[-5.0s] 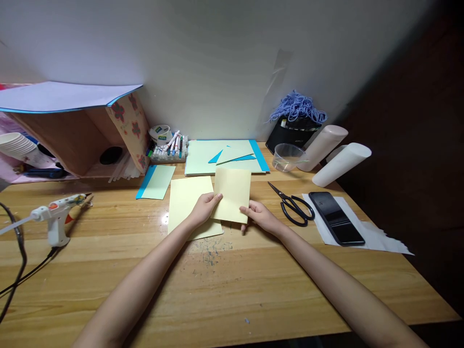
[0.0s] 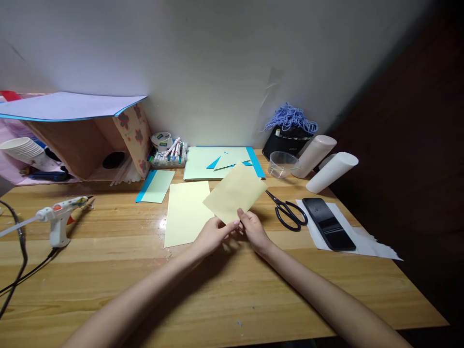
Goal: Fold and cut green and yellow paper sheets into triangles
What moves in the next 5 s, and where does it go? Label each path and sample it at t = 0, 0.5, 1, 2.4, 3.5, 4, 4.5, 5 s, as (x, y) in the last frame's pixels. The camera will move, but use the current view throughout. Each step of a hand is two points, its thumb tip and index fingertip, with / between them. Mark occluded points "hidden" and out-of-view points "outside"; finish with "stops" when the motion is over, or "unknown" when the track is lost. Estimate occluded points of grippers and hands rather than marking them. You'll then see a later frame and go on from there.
folded yellow paper piece: (234, 194) (234, 196) (236, 198) (245, 209) (232, 200) (229, 204) (226, 204) (214, 199)
left hand: (238, 219)/(237, 230) (221, 217)/(220, 226) (220, 218)/(220, 224) (223, 221)/(220, 231) (220, 217)/(217, 219) (205, 204)/(206, 195) (196, 199)/(204, 193) (183, 196)/(184, 197)
right hand: (239, 209)/(241, 226) (227, 221)/(225, 223) (236, 216)/(238, 225) (228, 227)/(232, 239) (248, 208)/(247, 210) (254, 209)/(247, 210) (242, 214)/(250, 218) (226, 204)/(233, 204)

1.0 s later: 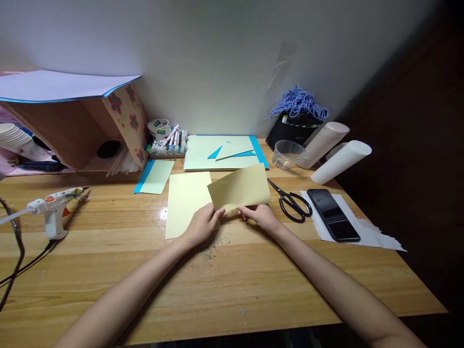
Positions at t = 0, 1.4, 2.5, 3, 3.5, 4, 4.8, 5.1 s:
folded yellow paper piece: (239, 189) (249, 200) (234, 192) (232, 196) (229, 195) (216, 190) (203, 198) (206, 207)
left hand: (222, 209)/(222, 215) (226, 213)/(222, 222) (222, 209)/(219, 210) (207, 195)/(207, 185) (197, 190)/(205, 184) (183, 187)/(184, 188) (184, 192)/(180, 186) (185, 195)/(174, 179)
right hand: (238, 208)/(240, 216) (231, 219)/(234, 231) (252, 200)/(250, 201) (258, 200)/(250, 202) (246, 205)/(254, 210) (228, 196)/(235, 195) (221, 205)/(219, 200) (223, 205)/(223, 205)

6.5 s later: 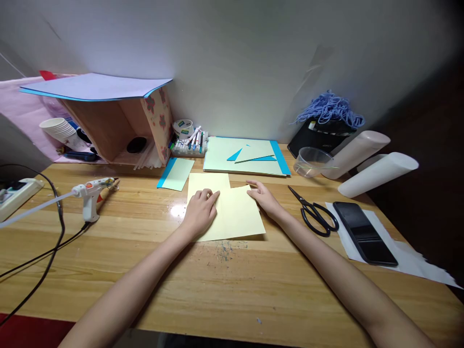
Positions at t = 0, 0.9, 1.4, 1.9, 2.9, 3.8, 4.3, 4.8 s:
folded yellow paper piece: (225, 214) (224, 214) (219, 207) (217, 208) (212, 207) (212, 207) (207, 203) (209, 215)
yellow paper half sheet: hidden hidden hidden hidden (242, 200) (244, 193) (235, 197) (216, 207)
right hand: (247, 192)/(245, 183) (245, 199)/(241, 185) (246, 191)/(246, 181) (250, 196)/(248, 180) (248, 197)/(248, 177) (252, 203)/(248, 199) (244, 202)/(240, 199) (234, 214)/(227, 212)

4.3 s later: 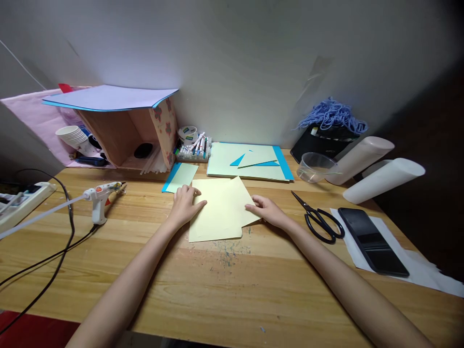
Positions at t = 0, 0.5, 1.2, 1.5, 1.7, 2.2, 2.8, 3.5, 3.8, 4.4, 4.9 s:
folded yellow paper piece: (210, 208) (213, 219) (219, 217) (218, 220) (220, 217) (224, 209) (207, 193) (202, 198) stops
yellow paper half sheet: (238, 202) (219, 211) (223, 213) (224, 215) (224, 213) (226, 206) (206, 187) (204, 191) stops
large yellow paper sheet: (216, 224) (216, 224) (216, 224) (216, 224) (216, 224) (221, 229) (271, 173) (242, 191) (225, 205) (224, 212) (230, 231)
left hand: (205, 201)/(200, 195) (209, 201)/(203, 193) (209, 208)/(204, 199) (208, 210)/(204, 200) (209, 212)/(203, 208) (208, 206)/(208, 203) (193, 192)/(189, 187) (209, 196)/(221, 196) (210, 196)/(218, 200) (217, 202)/(224, 207) (226, 214)/(227, 219)
right hand: (247, 207)/(244, 204) (238, 218)/(230, 216) (245, 204)/(239, 198) (247, 204)/(242, 196) (247, 204)/(241, 196) (247, 201)/(243, 193) (297, 168)/(294, 167) (267, 186)/(264, 189) (248, 211)/(235, 197) (233, 235)/(222, 218) (239, 216)/(235, 211)

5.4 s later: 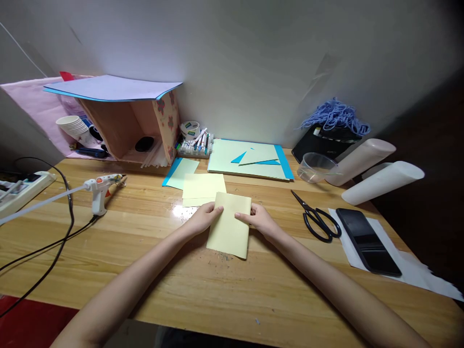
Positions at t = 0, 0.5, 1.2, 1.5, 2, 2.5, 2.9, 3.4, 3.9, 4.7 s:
large yellow paper sheet: (230, 224) (230, 225) (230, 224) (227, 221) (227, 222) (225, 222) (226, 222) (226, 220) (233, 209) (234, 207)
left hand: (225, 207)/(229, 210) (225, 207)/(228, 211) (225, 207)/(228, 211) (222, 203)/(221, 212) (221, 203)/(222, 211) (226, 207)/(226, 212) (226, 207)/(225, 213) (222, 200)/(221, 211) (224, 206)/(217, 217) (225, 206)/(219, 216)
right hand: (236, 215)/(234, 207) (236, 216)/(233, 206) (236, 215)/(233, 206) (238, 208)/(234, 207) (239, 211)/(234, 208) (237, 212)/(234, 209) (239, 211)/(235, 211) (240, 207)/(239, 211) (247, 199)/(247, 204) (256, 191)/(254, 204)

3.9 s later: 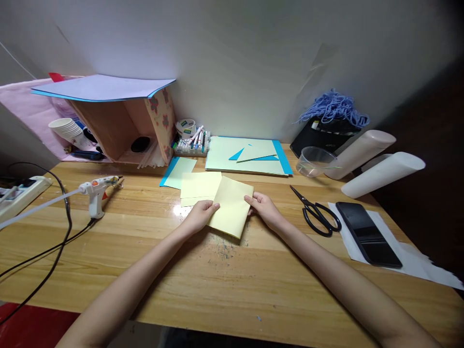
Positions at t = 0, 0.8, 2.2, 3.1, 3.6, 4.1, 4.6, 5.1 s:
large yellow paper sheet: (231, 207) (233, 206) (229, 196) (234, 206) (239, 192) (248, 200) (234, 187) (226, 184)
left hand: (222, 205)/(216, 216) (223, 205)/(217, 215) (219, 201)/(214, 213) (223, 206)/(215, 217) (239, 219)/(239, 227) (234, 214)/(231, 232) (225, 205)/(226, 218) (218, 200)/(218, 213)
right hand: (245, 197)/(245, 201) (254, 188)/(252, 201) (240, 208)/(242, 217) (241, 214)/(253, 225) (238, 208)/(240, 224) (233, 217)/(234, 230) (242, 203)/(245, 208) (253, 189)/(249, 189)

